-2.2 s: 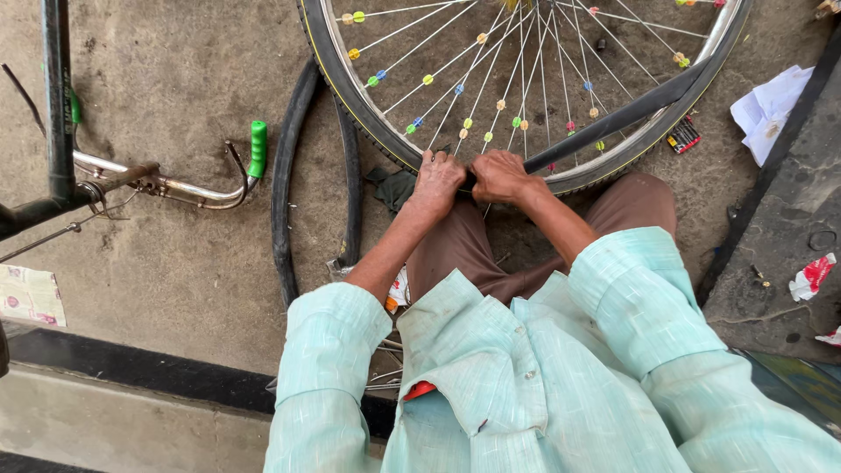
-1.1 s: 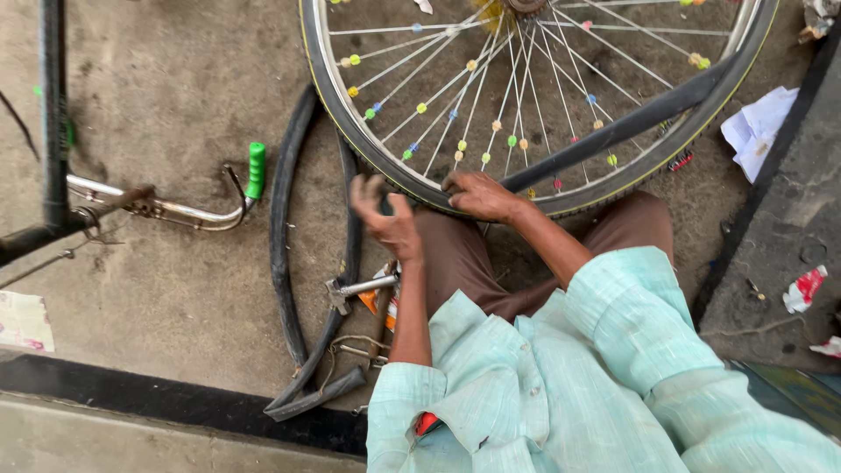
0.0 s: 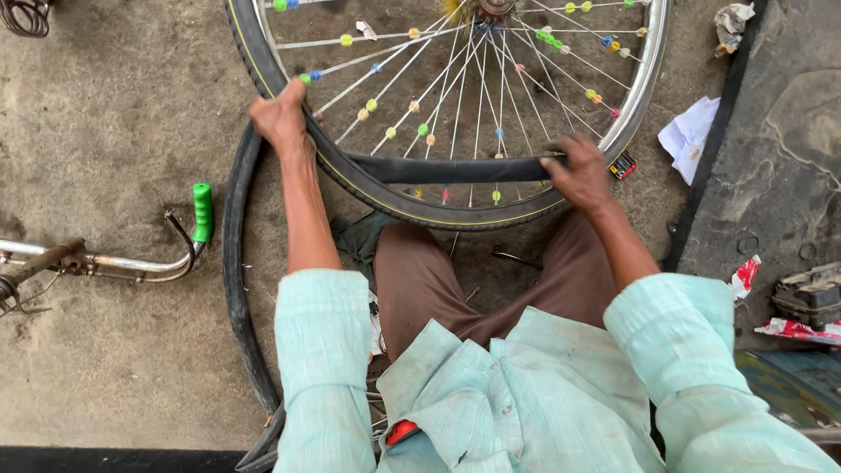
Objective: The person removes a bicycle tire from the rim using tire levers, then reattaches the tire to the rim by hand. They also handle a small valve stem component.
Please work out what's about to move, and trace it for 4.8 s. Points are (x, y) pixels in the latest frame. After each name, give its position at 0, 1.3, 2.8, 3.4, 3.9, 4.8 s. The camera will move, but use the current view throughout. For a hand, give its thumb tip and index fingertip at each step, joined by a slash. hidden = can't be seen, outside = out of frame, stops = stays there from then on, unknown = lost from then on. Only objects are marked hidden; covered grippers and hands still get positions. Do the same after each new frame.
bicycle wheel with tire and colorful spoke beads: (473, 33) (457, 61) (495, 64) (529, 9) (515, 49) (500, 39)
black rubber inner tube: (453, 171) (380, 143) (391, 121) (418, 104) (405, 119) (396, 132)
left hand: (298, 83)/(295, 93) (455, 196)/(470, 177) (470, 198)/(481, 193) (502, 190)/(510, 186) (501, 203)/(510, 185) (536, 193)/(529, 186)
right hand: (542, 161)/(547, 148) (533, 197)/(525, 162) (523, 205)/(517, 195) (532, 200)/(543, 182) (554, 170)/(562, 160) (544, 189)/(546, 178)

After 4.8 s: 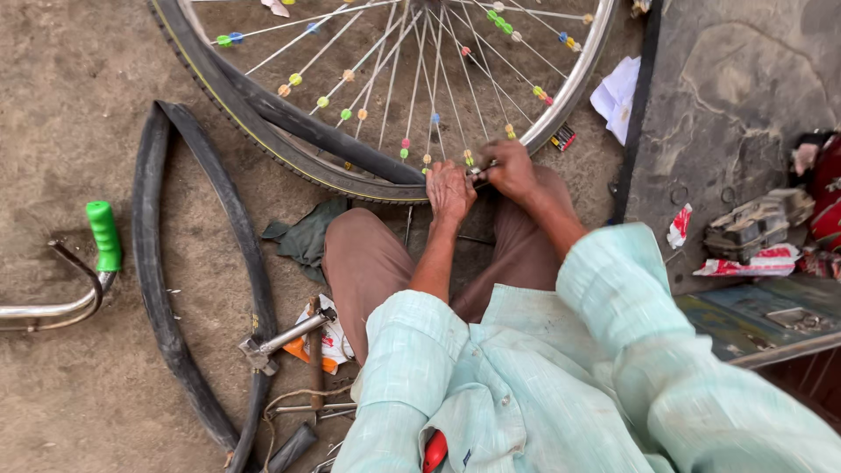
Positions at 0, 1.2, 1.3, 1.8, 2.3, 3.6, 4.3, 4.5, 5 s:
bicycle wheel with tire and colorful spoke beads: (414, 26) outside outside outside outside outside outside outside outside
black rubber inner tube: (322, 134) (266, 114) (270, 108) (257, 100) (239, 96) (269, 119) (280, 126) (276, 122) (296, 149)
left hand: (475, 177)/(467, 171) (334, 170)/(343, 147) (337, 171)/(344, 151) (340, 175)/(345, 168) (343, 184)/(347, 176) (398, 177)/(397, 176) (389, 169)/(380, 139) (393, 171)/(383, 146) (399, 175)/(385, 135)
right hand: (484, 170)/(483, 159) (424, 178)/(421, 170) (426, 180)/(419, 172) (403, 193)/(398, 182) (404, 195)/(401, 184) (398, 174)/(405, 168) (394, 173)/(386, 161) (397, 180)/(393, 166) (398, 167)/(393, 155)

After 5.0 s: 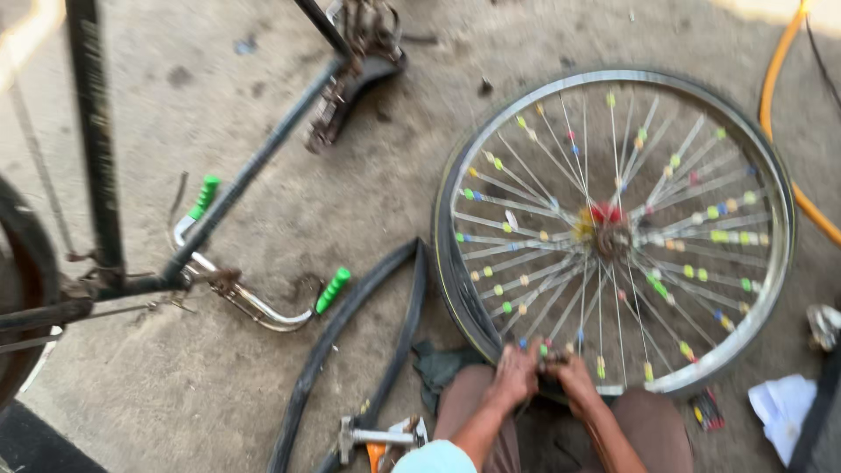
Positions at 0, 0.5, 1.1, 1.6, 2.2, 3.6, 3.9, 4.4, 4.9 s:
bicycle wheel with tire and colorful spoke beads: (611, 236) (578, 270) (568, 288) (579, 277) (583, 277) (596, 244) (596, 246) (591, 268) (561, 299)
black rubber inner tube: (473, 300) (443, 237) hidden hidden hidden hidden hidden hidden hidden
left hand: (536, 367)/(544, 330) (433, 281)/(464, 274) (452, 280)/(461, 276) (454, 288)/(458, 285) (451, 249)/(458, 244) (443, 197)/(422, 206) (430, 192)/(424, 221) (438, 202)/(429, 211) (464, 235)/(449, 244)
right hand: (543, 360)/(541, 348) (491, 345)/(488, 333) (493, 348)/(476, 321) (479, 330)/(471, 329) (475, 325)/(467, 325) (463, 292)/(457, 292) (452, 296)/(461, 298) (471, 291)/(472, 288) (566, 385)/(559, 375)

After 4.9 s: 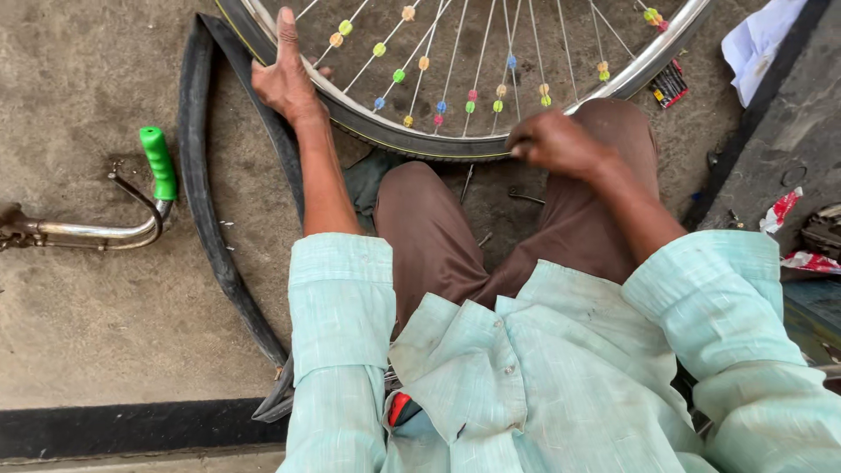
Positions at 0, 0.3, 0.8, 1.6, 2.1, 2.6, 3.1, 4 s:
bicycle wheel with tire and colorful spoke beads: (480, 33) (465, 40) (485, 49) (477, 50) (474, 28) outside outside outside
left hand: (287, 15)/(285, 34) (296, 29)/(282, 34) (299, 21)/(290, 28) (289, 10)/(281, 20) (288, 2)/(283, 12) (290, 2)/(284, 9) (288, 2)/(282, 6) (370, 62)/(366, 63)
right hand: (515, 154)/(505, 143) (488, 202)/(495, 198) (488, 206)/(500, 205) (514, 201)/(515, 181) (495, 202)/(500, 194) (419, 139)/(428, 118) (435, 135)/(435, 126) (460, 115)/(459, 102)

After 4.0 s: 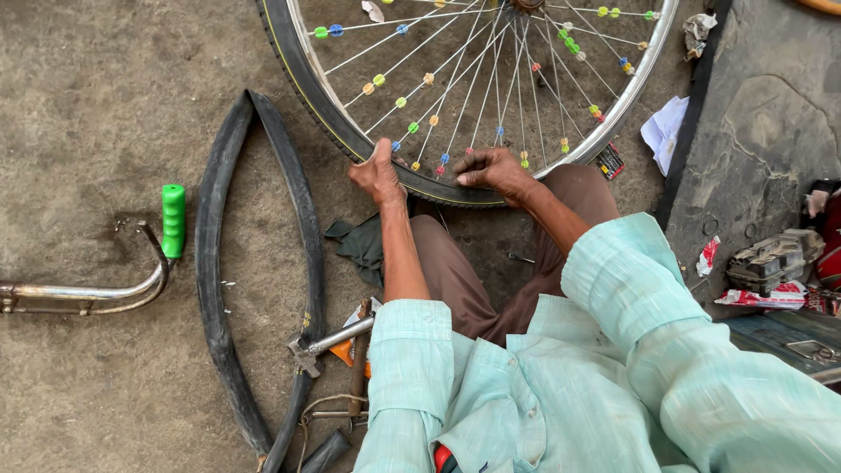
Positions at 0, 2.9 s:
bicycle wheel with tire and colorful spoke beads: (493, 29) outside
small metal tire lever: (520, 258) (505, 241)
left hand: (383, 140)/(378, 142) outside
right hand: (460, 181)/(457, 171) (541, 274)/(540, 258)

